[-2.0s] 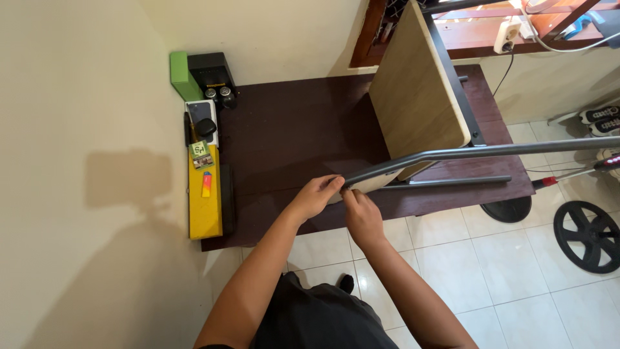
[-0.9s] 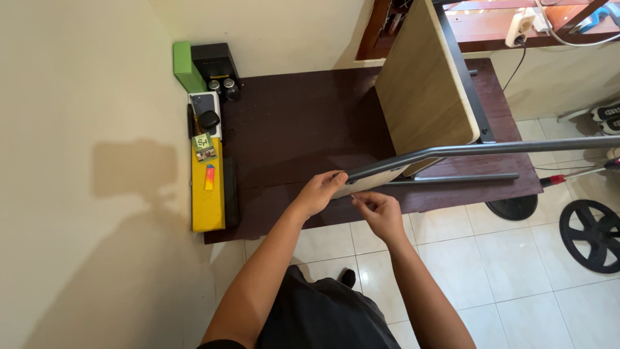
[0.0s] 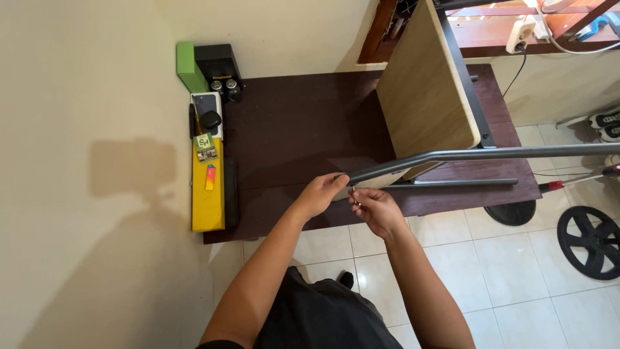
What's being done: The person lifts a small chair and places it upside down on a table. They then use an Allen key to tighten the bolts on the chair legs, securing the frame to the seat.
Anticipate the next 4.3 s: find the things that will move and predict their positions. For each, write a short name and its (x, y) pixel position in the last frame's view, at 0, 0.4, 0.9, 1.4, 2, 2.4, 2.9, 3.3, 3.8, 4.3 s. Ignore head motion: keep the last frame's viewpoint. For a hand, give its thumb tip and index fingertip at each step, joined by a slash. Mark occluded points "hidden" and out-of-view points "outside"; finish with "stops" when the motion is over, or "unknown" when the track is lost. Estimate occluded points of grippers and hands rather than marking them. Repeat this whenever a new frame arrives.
right hand: (356, 192)/(352, 193) (356, 192)/(351, 192) (359, 190)/(350, 197) (364, 196)/(348, 196) (349, 207)/(355, 203) (359, 201)/(348, 197) (359, 204)/(346, 194) (354, 202)/(344, 196) (358, 202)/(345, 199) (359, 201)/(360, 217)

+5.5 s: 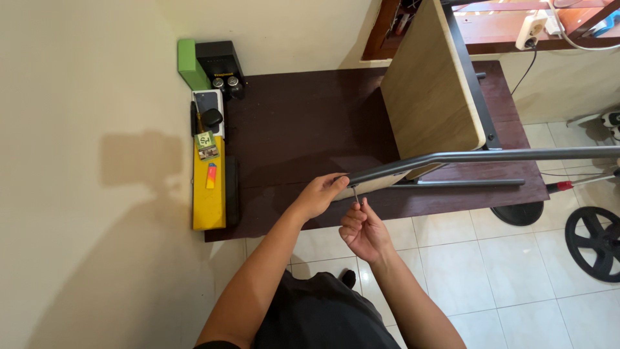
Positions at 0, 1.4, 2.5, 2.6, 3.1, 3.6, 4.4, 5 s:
right hand: (365, 199)/(360, 208) (363, 199)/(354, 209) (363, 200)/(341, 205) (362, 202)/(343, 206) (365, 194)/(356, 200) (354, 201)/(354, 200) (364, 195)/(356, 202) (361, 197)/(352, 206)

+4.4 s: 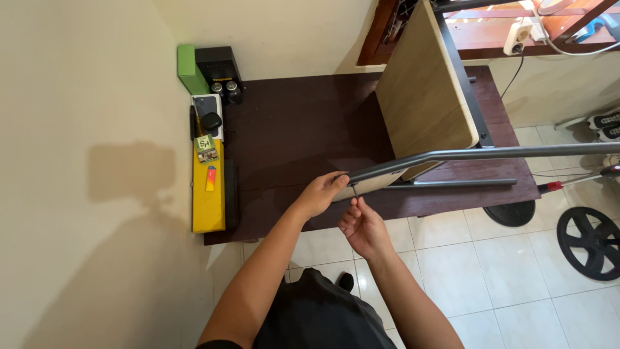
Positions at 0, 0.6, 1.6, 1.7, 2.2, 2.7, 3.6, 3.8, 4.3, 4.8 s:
right hand: (362, 196)/(354, 203) (359, 198)/(350, 208) (359, 197)/(343, 204) (359, 197)/(346, 201) (351, 203)/(342, 210) (356, 202)/(349, 207) (362, 200)/(353, 205) (357, 203)/(353, 208) (361, 199)/(349, 195) (361, 198)/(351, 198)

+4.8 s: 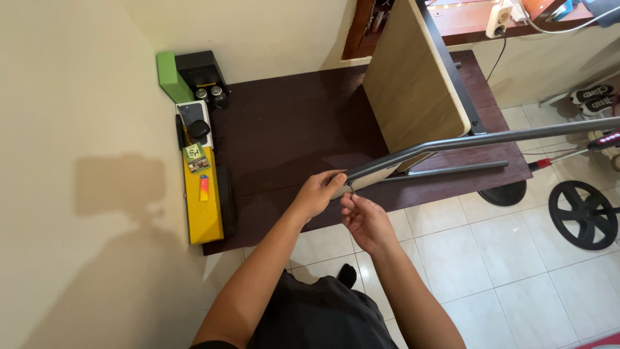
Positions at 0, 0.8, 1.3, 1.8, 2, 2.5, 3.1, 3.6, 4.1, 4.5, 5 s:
right hand: (357, 195)/(347, 196) (359, 194)/(352, 194) (360, 193)/(348, 205) (356, 197)/(359, 203) (361, 200)/(356, 186) (357, 197)/(355, 193) (356, 189)/(353, 192) (352, 189)/(352, 195) (354, 189)/(353, 194) (351, 191)/(356, 194) (355, 190)/(349, 194)

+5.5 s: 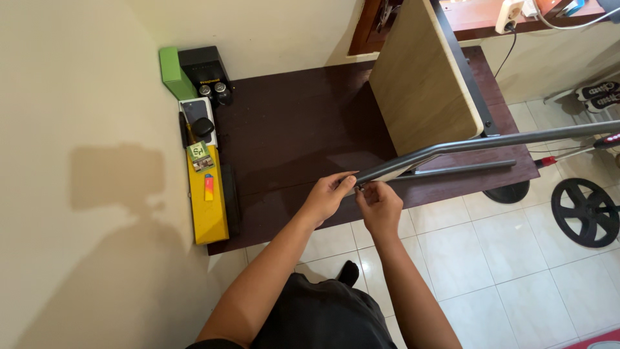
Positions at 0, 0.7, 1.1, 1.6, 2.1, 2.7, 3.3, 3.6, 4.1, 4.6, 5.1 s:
small wooden chair with dark metal frame: (436, 106) (435, 105) (419, 119) stops
small metal Allen key: (358, 189) (387, 198) (380, 201) (348, 217) hidden hidden hidden hidden hidden hidden (360, 224)
left hand: (353, 178)/(358, 174) (353, 177)/(355, 172) (345, 181)/(346, 168) (322, 234)/(315, 220) (268, 260)/(262, 249) (242, 230)/(229, 212) (228, 232)/(229, 212) (231, 235)/(232, 214) (238, 236)/(233, 213) (235, 234)/(232, 211) (312, 236)/(302, 220)
right hand: (357, 190)/(365, 190) (381, 195)/(381, 197) (378, 205)/(374, 202) (346, 222)/(344, 216) (284, 236)/(283, 229) (248, 219)/(249, 212) (237, 206)/(238, 201) (238, 206)/(239, 200) (240, 206)/(244, 196) (314, 226)/(309, 224) (359, 218)/(358, 214)

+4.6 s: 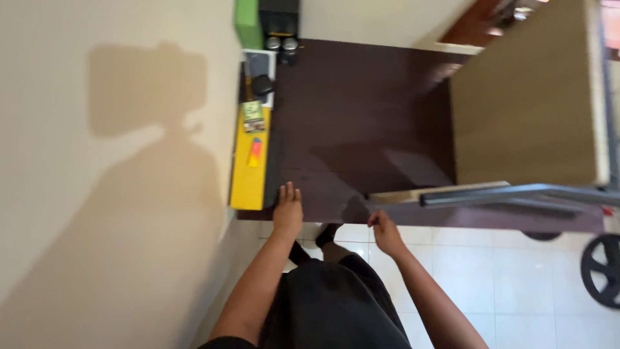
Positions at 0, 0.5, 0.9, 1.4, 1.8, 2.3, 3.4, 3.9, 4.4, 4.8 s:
small wooden chair with dark metal frame: (538, 145) (538, 145) (538, 145) (538, 145) (538, 145) (514, 135) (519, 154) (546, 173) (540, 166) (538, 156)
small metal Allen key: hidden (424, 234) (455, 228) (514, 237) hidden hidden hidden hidden hidden hidden
left hand: (293, 209)/(296, 184) (376, 233)/(367, 214) (372, 184)/(377, 176) (611, 256)/(617, 242) outside outside outside (581, 247)/(540, 240) (470, 240)/(465, 230) (431, 226)/(435, 221)
right hand: (377, 223)/(372, 220) (426, 228)/(424, 223) (460, 225)/(455, 221) (518, 225)/(513, 224) (532, 233)/(526, 236) (525, 217)/(509, 211) outside outside outside outside

